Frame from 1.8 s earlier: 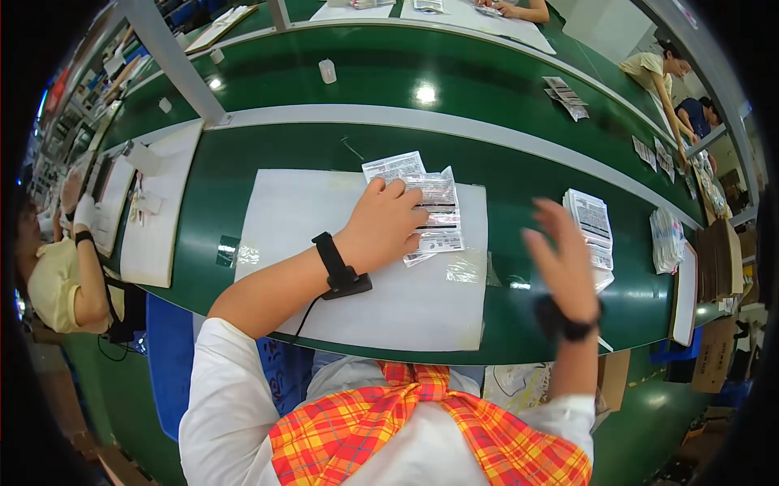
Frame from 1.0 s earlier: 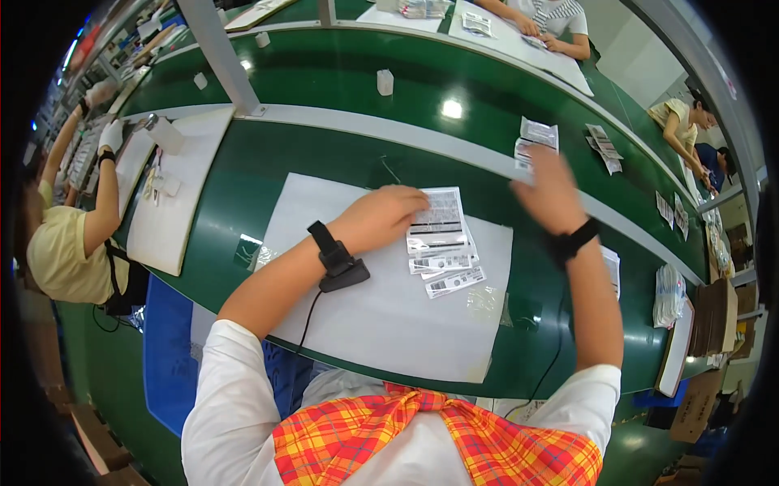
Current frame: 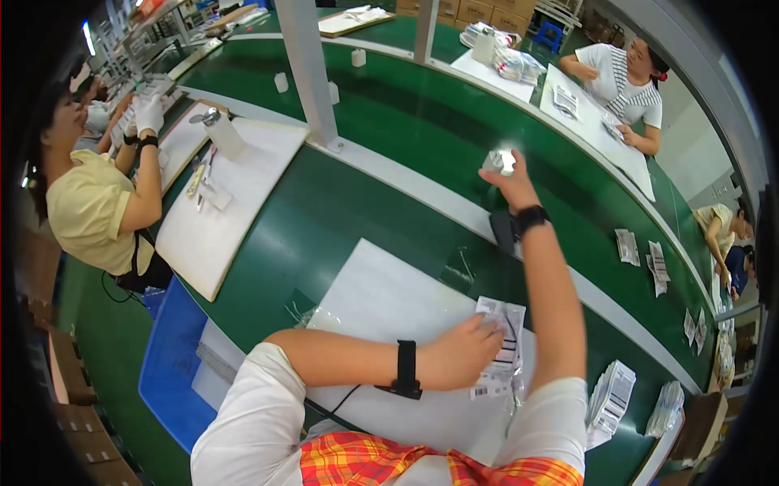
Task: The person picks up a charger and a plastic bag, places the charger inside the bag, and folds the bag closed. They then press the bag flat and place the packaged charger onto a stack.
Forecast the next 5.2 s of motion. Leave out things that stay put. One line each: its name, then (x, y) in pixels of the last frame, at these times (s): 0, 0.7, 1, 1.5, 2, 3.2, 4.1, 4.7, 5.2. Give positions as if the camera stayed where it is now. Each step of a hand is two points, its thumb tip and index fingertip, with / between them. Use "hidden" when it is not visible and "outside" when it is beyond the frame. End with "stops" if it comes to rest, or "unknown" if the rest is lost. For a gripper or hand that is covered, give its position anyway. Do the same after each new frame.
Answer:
printed plastic charger bag: (500, 337) (488, 309) (483, 305) (483, 302) (482, 297) (510, 291) (498, 319) (498, 326) (491, 325)
white USB charger: (499, 163) (538, 343) (542, 356) (533, 358) (502, 378) (514, 377) hidden hidden hidden
left hand: (478, 371)/(500, 341) (476, 347)/(488, 336) (473, 338)/(483, 325) (481, 328)/(495, 319) (490, 325)/(505, 304) (519, 315)/(517, 308) (472, 360)/(490, 350) (479, 367)/(499, 355) (470, 367)/(489, 353)
right hand: (488, 174)/(511, 154) (520, 331)/(535, 300) (521, 336)/(543, 310) (513, 337)/(534, 315) (487, 360)/(515, 335) (531, 333)/(518, 331) (480, 375)/(479, 371) outside (526, 350)/(545, 306)

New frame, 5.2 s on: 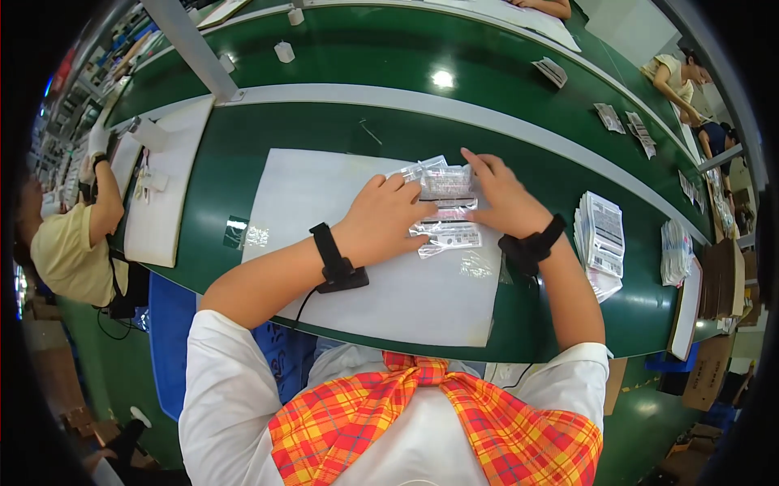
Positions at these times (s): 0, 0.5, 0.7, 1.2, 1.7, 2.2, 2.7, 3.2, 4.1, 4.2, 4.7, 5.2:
printed plastic charger bag: (448, 205) (517, 97) (592, 111) stops
printed plastic charger bag: hidden (431, 199) (438, 201) (448, 209) (442, 204) (436, 199) (431, 195) (430, 191) (478, 165) (480, 165) (488, 172) (471, 195)
white USB charger: (284, 52) (284, 52) (284, 52) (284, 52) (315, 56) (435, 137) (448, 215) (446, 219) (451, 222) (452, 222) (454, 224) hidden
left hand: (420, 236)/(432, 214) (409, 208)/(424, 188) (417, 203)/(432, 182) (434, 242)/(441, 204) (433, 217)/(437, 202) (429, 220)/(433, 213) (425, 211)/(443, 189) (436, 216)/(442, 183) (453, 199)/(453, 164) (457, 201)/(456, 164) (457, 169)/(453, 177) (436, 224)/(445, 219)
right hand: (476, 202)/(474, 148) (477, 177)/(468, 153) (441, 231)/(426, 213) (480, 269)/(453, 236) (309, 49)/(328, 35) (444, 165)/(445, 120) (454, 236)/(462, 196) (447, 236)/(459, 213) (493, 192)/(496, 171) (495, 192)/(498, 170) (496, 185)/(486, 182) (502, 252)/(480, 235)

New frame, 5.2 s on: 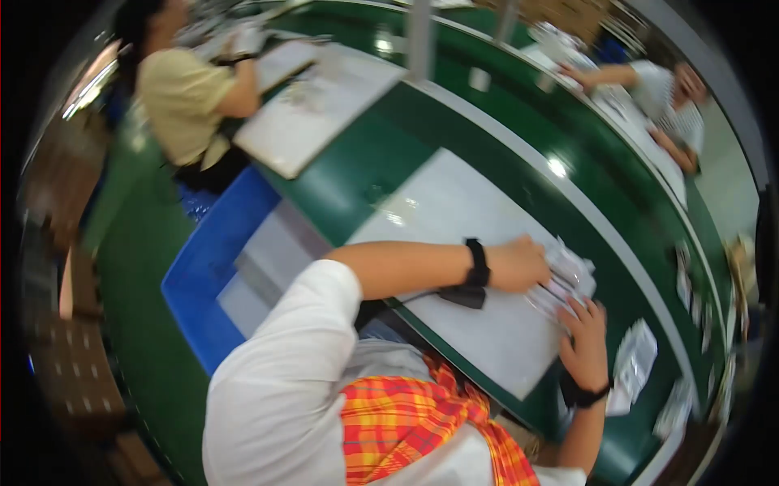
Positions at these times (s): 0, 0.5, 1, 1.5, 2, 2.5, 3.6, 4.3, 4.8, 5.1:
printed plastic charger bag: (564, 278) (558, 279) (554, 284) (558, 282) (555, 272) (657, 249) stops
printed plastic charger bag: hidden (642, 361) (642, 361) (642, 361) (642, 361) (642, 361) (539, 279) (541, 264) (536, 265) (542, 267)
white USB charger: (480, 79) (480, 79) (480, 79) (480, 79) (480, 79) (480, 79) (480, 79) (577, 258) (551, 281) (532, 277)
left hand: (532, 286)/(540, 286) (526, 288)/(544, 287) (526, 294)/(544, 288) (531, 292)/(547, 285) (522, 284)/(543, 266) (526, 271)/(540, 256) (520, 299)/(542, 275) (525, 286)/(536, 278) (518, 277)/(535, 271) (532, 273)/(554, 261)
right hand: (571, 331)/(562, 310) (531, 311)/(531, 306) (584, 470)/(587, 468) (573, 316)/(597, 293) (569, 275)/(580, 236) (630, 376)/(637, 368) (528, 110)/(543, 103) (586, 259)/(592, 231) (550, 295)/(577, 271) (536, 300)/(557, 281)

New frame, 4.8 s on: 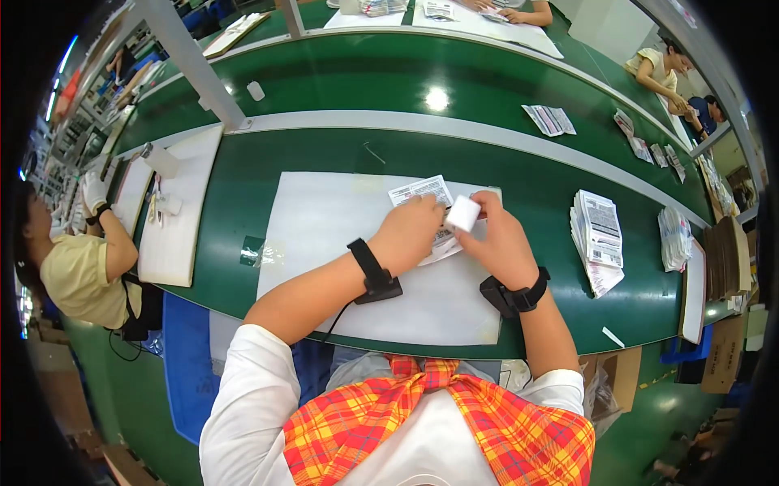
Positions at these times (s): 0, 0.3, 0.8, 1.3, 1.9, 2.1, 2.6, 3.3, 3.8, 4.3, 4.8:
printed plastic charger bag: (428, 216) (431, 216) (448, 205) (457, 181) (450, 213) (454, 213) (458, 216) (449, 219) (541, 97) (573, 107) (573, 107)
printed plastic charger bag: (600, 227) (600, 227) (600, 227) (600, 227) (600, 227) (600, 227) (600, 227) (600, 227) (600, 227) (502, 196) (447, 212)
white USB charger: (463, 214) (448, 223) (448, 217) (449, 211) hidden hidden hidden hidden hidden hidden hidden
left hand: (423, 236)/(435, 219) (432, 225)/(447, 199) (427, 204)/(437, 176) (433, 176)/(437, 174) (423, 242)/(437, 234) (425, 236)/(441, 227) (442, 245)/(451, 224) (414, 242)/(420, 226) (385, 230)/(391, 217) (456, 207)/(461, 181) (446, 230)/(455, 212)
right hand: (459, 235)/(473, 195) (449, 248)/(456, 218) (462, 210)/(469, 200) (472, 183)/(464, 192) (444, 252)/(436, 248) (439, 256)/(438, 253) (622, 375)/(629, 366) (472, 218)/(458, 172) (589, 201)/(592, 172) (506, 212)/(499, 206) (465, 294)/(452, 273)

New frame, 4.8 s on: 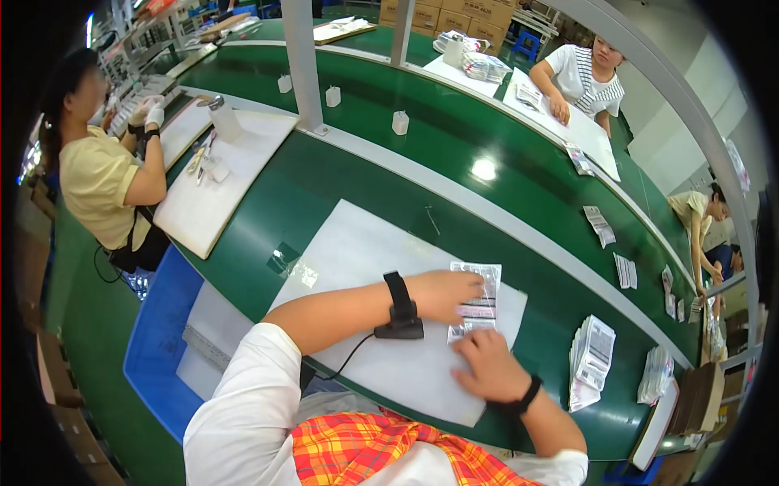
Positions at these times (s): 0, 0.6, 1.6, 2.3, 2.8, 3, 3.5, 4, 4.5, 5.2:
printed plastic charger bag: (475, 299) hidden (466, 292) (495, 293) (497, 262) (533, 259) (512, 257) (482, 292) stops
white USB charger: (399, 123) (413, 125) (485, 320) (483, 301) (481, 288) (515, 278) hidden hidden hidden hidden
left hand: (465, 312)/(478, 298) (484, 289)/(509, 294) (465, 305)/(486, 285) (475, 280)/(487, 258) (485, 250)/(482, 259) (485, 227)/(488, 230) (484, 255)/(493, 253) (453, 309)/(471, 303) (452, 307)/(471, 300) (440, 312)/(459, 301)
right hand: (460, 373)/(456, 351) (404, 131)/(425, 113) (475, 336)/(499, 308) (508, 302)/(515, 295) (501, 275)/(492, 276) (541, 271)/(529, 268) (520, 283)/(513, 272) (466, 326)/(464, 318) (467, 325)/(467, 324) (574, 438)/(574, 438)

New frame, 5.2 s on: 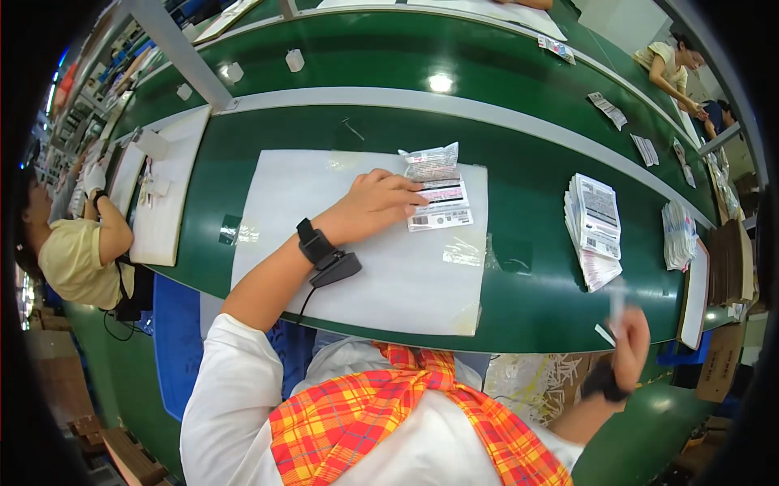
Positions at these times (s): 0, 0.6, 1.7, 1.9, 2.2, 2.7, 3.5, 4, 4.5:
printed plastic charger bag: (436, 187) (437, 193) (600, 101) stops
printed plastic charger bag: (598, 215) (598, 215) (583, 196) (463, 169) (406, 192) (426, 200) (416, 191) (410, 194) (408, 189)
white USB charger: (295, 60) (295, 60) (295, 60) (295, 60) (295, 60) (295, 60) (430, 117) (412, 176) (402, 195)
left hand: (400, 218)/(417, 200) (413, 221)/(424, 197) (395, 194)/(407, 181) (406, 149)/(412, 132) (404, 187)/(409, 176) (428, 214)/(436, 189) (413, 214)/(421, 190) (403, 212)/(412, 182) (407, 206)/(418, 174)
right hand: (605, 326)/(606, 326) (485, 208)/(495, 169) (572, 222)/(579, 209) (467, 199)/(468, 182) (422, 242)/(409, 227) (373, 70)/(370, 53) (485, 146)/(486, 126) (430, 195)/(430, 160) (424, 216)/(432, 185)

